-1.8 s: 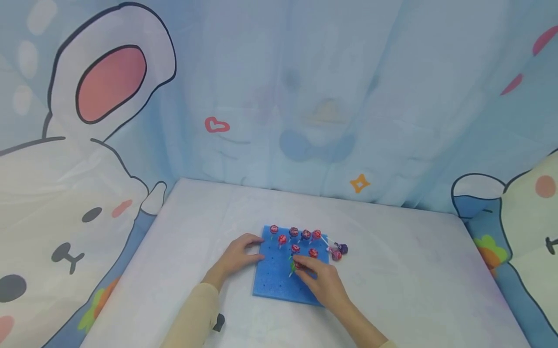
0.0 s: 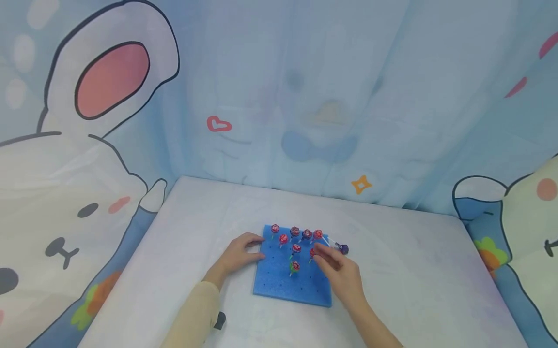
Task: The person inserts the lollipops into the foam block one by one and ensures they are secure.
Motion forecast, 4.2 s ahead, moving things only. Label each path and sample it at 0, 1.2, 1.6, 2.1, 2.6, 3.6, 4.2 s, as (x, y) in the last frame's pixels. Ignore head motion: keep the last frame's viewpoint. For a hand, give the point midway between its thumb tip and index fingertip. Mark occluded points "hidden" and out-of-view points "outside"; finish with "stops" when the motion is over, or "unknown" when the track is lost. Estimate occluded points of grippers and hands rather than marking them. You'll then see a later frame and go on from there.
pink-wrapped lollipop: hidden (336, 253) (335, 253) (334, 253) (339, 249) (329, 245) (303, 259)
right hand: (329, 248) (354, 252) (351, 251) (350, 250) (353, 247) (344, 241) (318, 255)

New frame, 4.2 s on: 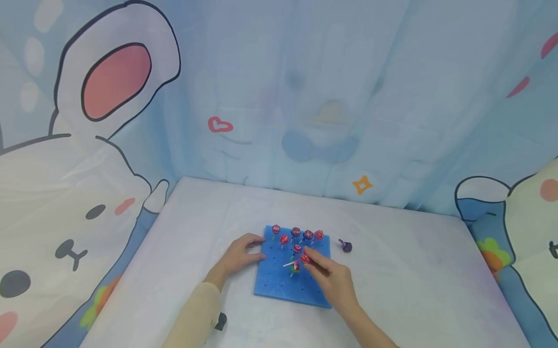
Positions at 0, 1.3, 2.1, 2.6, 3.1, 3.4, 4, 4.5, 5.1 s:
pink-wrapped lollipop: (303, 259) (287, 280) stops
right hand: (319, 255) (302, 278) (301, 277) (298, 275) (295, 275) (297, 273) (302, 272) (345, 241) (366, 240)

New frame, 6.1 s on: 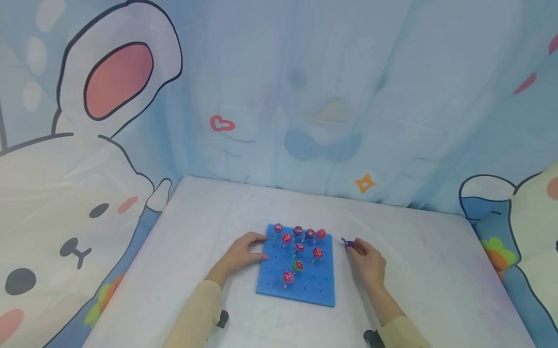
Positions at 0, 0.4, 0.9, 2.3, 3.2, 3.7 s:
purple-wrapped lollipop: (350, 244) (350, 244) (353, 243) (353, 243) (342, 262) (339, 268)
right hand: (367, 240) (364, 240) (367, 240) (368, 241) (357, 259) (353, 265)

